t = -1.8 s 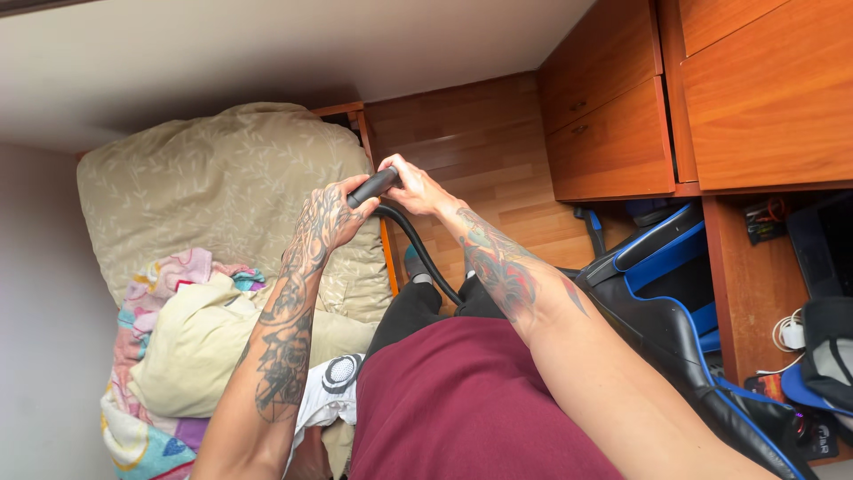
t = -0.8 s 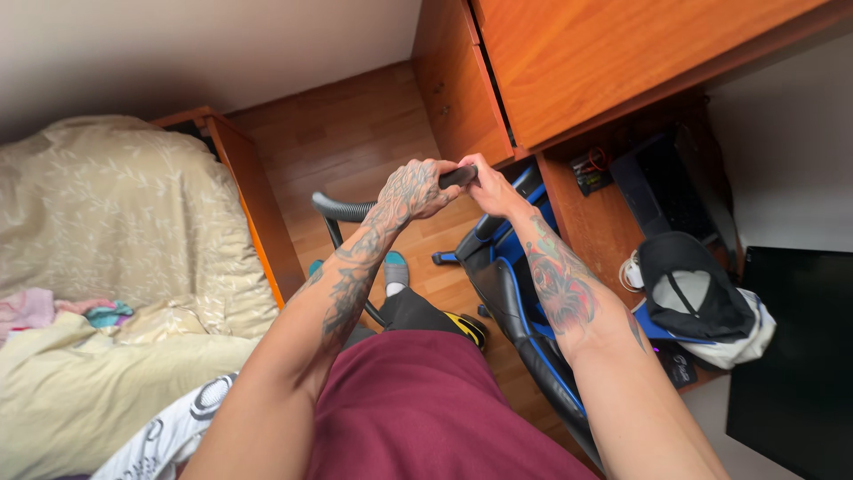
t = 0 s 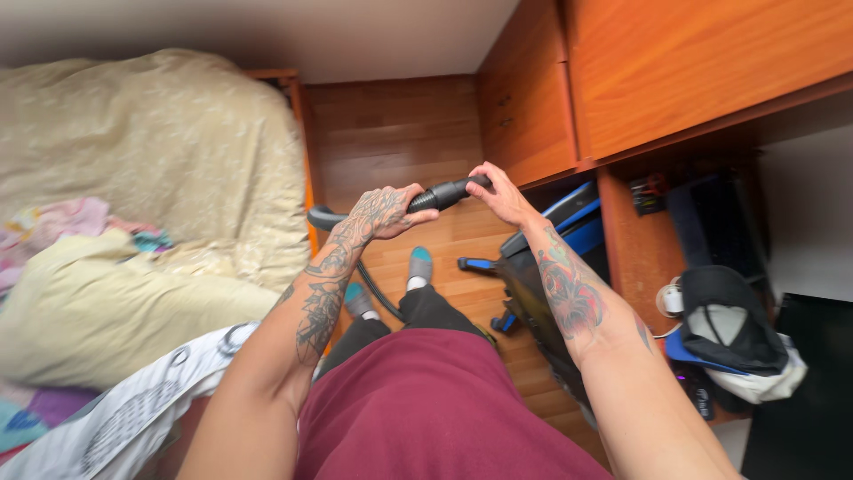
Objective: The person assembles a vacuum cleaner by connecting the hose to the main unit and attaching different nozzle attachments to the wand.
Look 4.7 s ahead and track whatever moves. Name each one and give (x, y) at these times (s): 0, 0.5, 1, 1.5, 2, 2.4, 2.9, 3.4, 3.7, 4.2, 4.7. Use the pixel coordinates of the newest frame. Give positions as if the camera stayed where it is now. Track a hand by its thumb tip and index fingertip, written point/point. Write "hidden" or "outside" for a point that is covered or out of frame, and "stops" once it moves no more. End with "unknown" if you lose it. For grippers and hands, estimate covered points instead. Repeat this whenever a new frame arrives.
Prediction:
black vacuum hose with wand: (437, 197) (284, 207) (269, 211) (382, 200) (475, 195) (455, 190) (365, 199) (217, 209) (178, 213) (270, 182) (410, 197)
left hand: (438, 217)/(418, 204) (275, 230)/(261, 227) (256, 225)/(246, 220) (383, 215)/(364, 204) (411, 229)/(404, 219) (377, 232)/(371, 215) (291, 249)/(281, 230) (148, 271)/(134, 256) (117, 285)/(104, 276) (220, 257)/(207, 241) (346, 264)/(339, 244)
right hand: (467, 186)/(471, 180) (313, 187)/(316, 178) (298, 211)/(313, 192) (415, 202)/(423, 199) (549, 202)/(549, 200) (541, 195)/(543, 190) (447, 192)/(458, 188) (300, 198)/(318, 193) (256, 204)/(278, 199) (348, 188)/(366, 192) (478, 194)/(483, 195)

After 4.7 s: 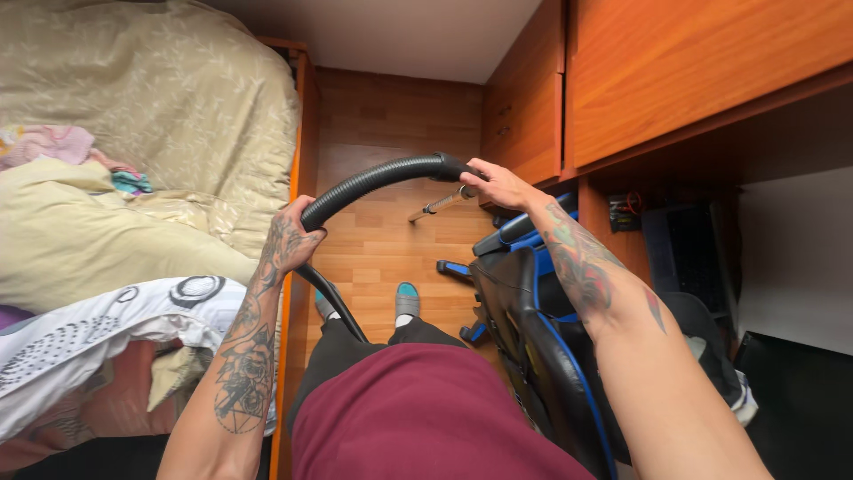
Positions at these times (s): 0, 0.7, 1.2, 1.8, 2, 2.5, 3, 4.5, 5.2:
black vacuum hose with wand: (393, 171) (469, 191) (451, 194) (334, 204) (263, 217) (106, 238) (170, 239) (214, 350) (111, 354)
left hand: (321, 229)/(316, 209) (398, 233)/(401, 209) (390, 236)/(375, 222) (255, 253)/(248, 239) (188, 266)/(173, 259) outside (101, 295)/(79, 287) (117, 420)/(110, 403) (24, 425)/(9, 413)
right hand: (460, 177)/(466, 180) (545, 196)/(544, 190) (523, 201)/(530, 198) (413, 205)/(429, 202) (350, 212)/(371, 208) (215, 243)/(245, 240) (272, 252)/(295, 254) (304, 354)/(328, 337) (207, 373)/(244, 355)

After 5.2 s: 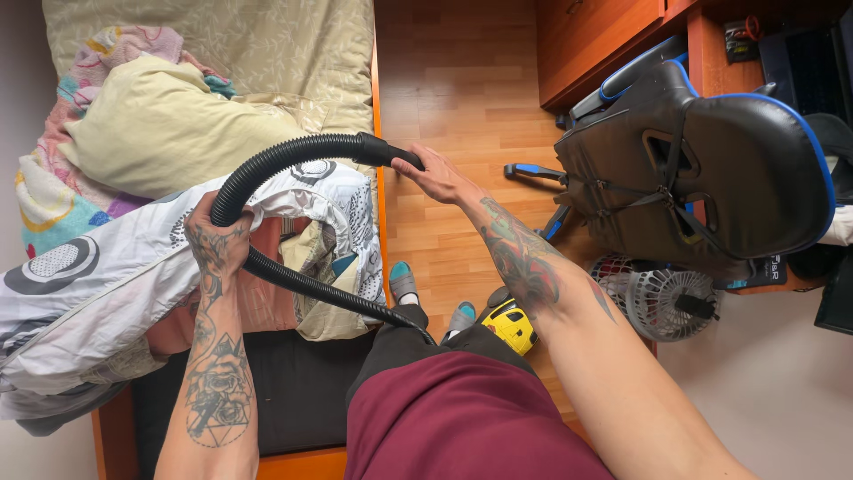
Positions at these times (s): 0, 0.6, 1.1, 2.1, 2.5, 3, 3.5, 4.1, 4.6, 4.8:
black vacuum hose with wand: (309, 147) (407, 139) (525, 178) (526, 246) (571, 214) (582, 201) (517, 199) (464, 154) (397, 117) (387, 110)
black and blue gaming chair: (666, 173) (666, 173) (666, 173) (666, 173) (666, 173) (666, 155) (655, 145) (614, 130) (570, 114) (569, 109)
left hand: (247, 209)/(235, 197) (343, 202)/(334, 182) (459, 226)/(448, 210) (525, 262)/(516, 234) (562, 227)/(547, 204) (577, 213)/(560, 188) (506, 212)/(487, 191) (470, 168)/(453, 150) (405, 132)/(385, 113) (395, 124)/(374, 108)
right hand: (393, 162)/(407, 167) (485, 160)/(486, 156) (597, 199)/(595, 196) (545, 262)/(558, 243) (698, 229)/(709, 238) (713, 232)/(765, 214) (679, 213)/(682, 209) (569, 159)/(585, 154) (504, 109)/(521, 112) (497, 86)/(517, 90)

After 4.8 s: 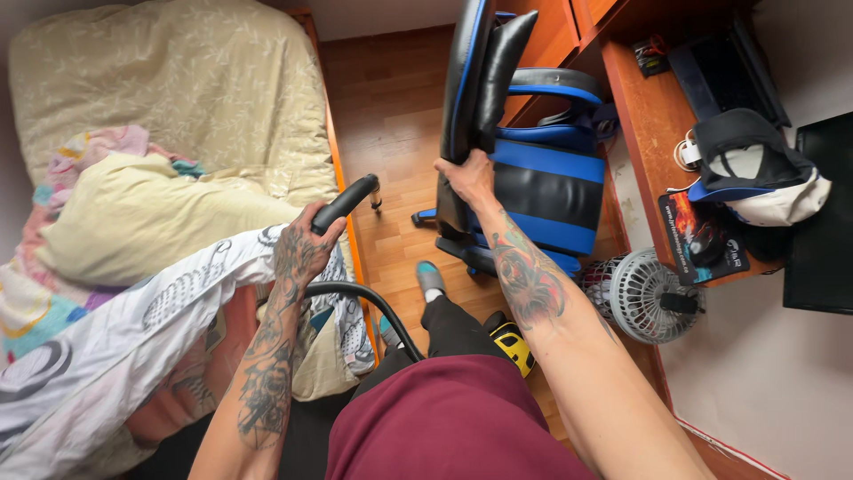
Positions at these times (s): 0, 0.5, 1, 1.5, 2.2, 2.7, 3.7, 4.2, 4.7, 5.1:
black vacuum hose with wand: (337, 208) (323, 185) (308, 166) (301, 162) (359, 186) (449, 239) (526, 221) (493, 179) (493, 154) (510, 162)
black and blue gaming chair: (513, 160) (484, 105) (433, 35) (369, 26) (398, 41) stops
left hand: (345, 221)/(326, 207) (328, 197)/(309, 189) (310, 180)/(293, 173) (302, 175)/(288, 170) (363, 199)/(348, 189) (450, 254)/(442, 233) (528, 235)/(531, 209) (493, 185)/(495, 161) (489, 159)/(487, 131) (470, 156)/(469, 146)
right hand: (437, 163)/(457, 161) (399, 96)/(423, 100) outside outside (400, 196)/(391, 156) (466, 238)/(469, 219) (537, 231)/(544, 208) (501, 175)/(531, 171) (501, 153)/(499, 157) (528, 146)/(528, 154)

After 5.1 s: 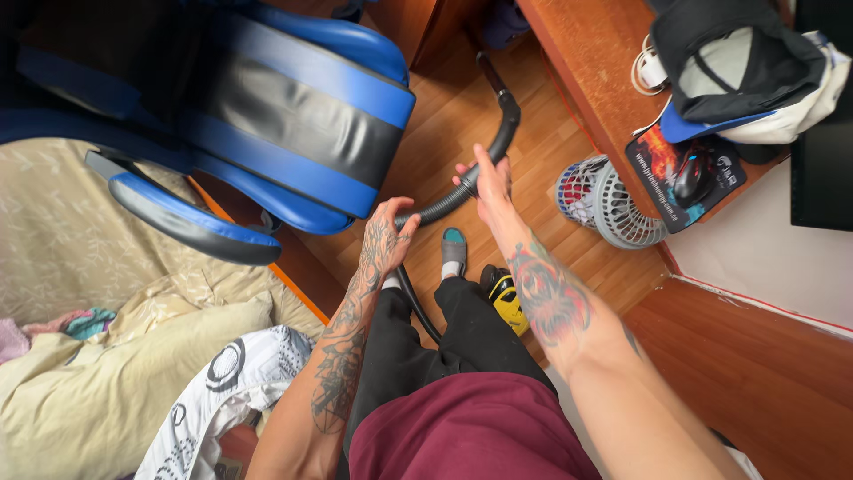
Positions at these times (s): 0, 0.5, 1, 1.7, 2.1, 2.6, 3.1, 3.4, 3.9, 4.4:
black vacuum hose with wand: (467, 187) (504, 215) (518, 208) (518, 205) (523, 163) (546, 82) (474, 25) (466, 27) (532, 129) (615, 254)
left hand: (417, 215)/(410, 199) (445, 208)/(438, 193) (437, 212)/(430, 200) (436, 213)/(430, 200) (511, 212)/(490, 168) (552, 110)/(526, 85) (486, 54)/(454, 34) (474, 60)/(443, 31) (535, 158)/(510, 134) (624, 286)/(610, 258)
right hand: (479, 149)/(482, 154) (522, 173)/(527, 182) (538, 162)/(549, 158) (537, 155)/(544, 160) (543, 123)/(534, 134) (594, 110)/(569, 107) (591, 148)/(576, 141) (578, 165)/(569, 158) (600, 205)/(590, 197) (645, 261)/(639, 238)

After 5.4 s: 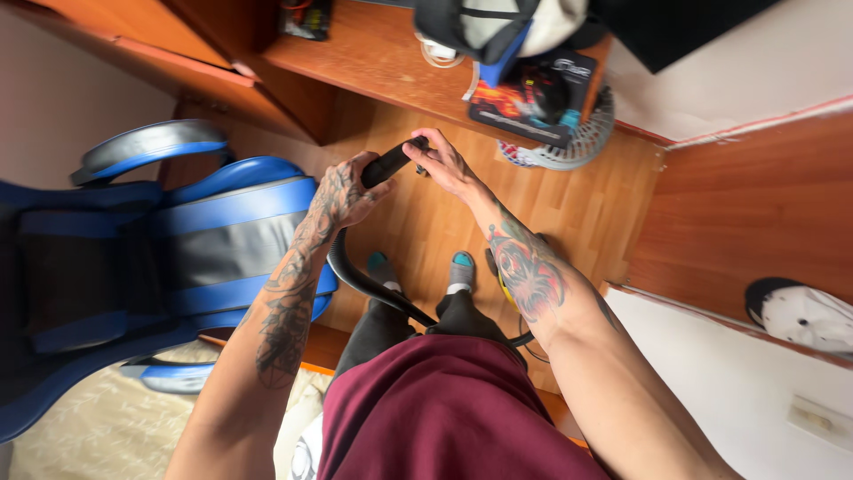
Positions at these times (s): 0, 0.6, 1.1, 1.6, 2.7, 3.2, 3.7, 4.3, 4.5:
black vacuum hose with wand: (386, 164) (284, 171) (385, 182) (528, 197) (325, 196) (252, 217) (351, 208) (513, 233) (508, 232)
left hand: (391, 187)/(377, 164) (286, 192)/(271, 177) (391, 201)/(376, 185) (544, 216)/(523, 206) (324, 220)/(316, 187) (251, 242)/(237, 212) (348, 231)/(341, 198) (526, 257)/(517, 227) (519, 257)/(510, 226)
right hand: (409, 149)/(415, 139) (306, 153)/(312, 137) (408, 166)/(412, 153) (547, 191)/(544, 182) (351, 180)/(359, 161) (272, 196)/(278, 174) (371, 187)/(377, 172) (536, 221)/(531, 209) (531, 223)/(526, 207)

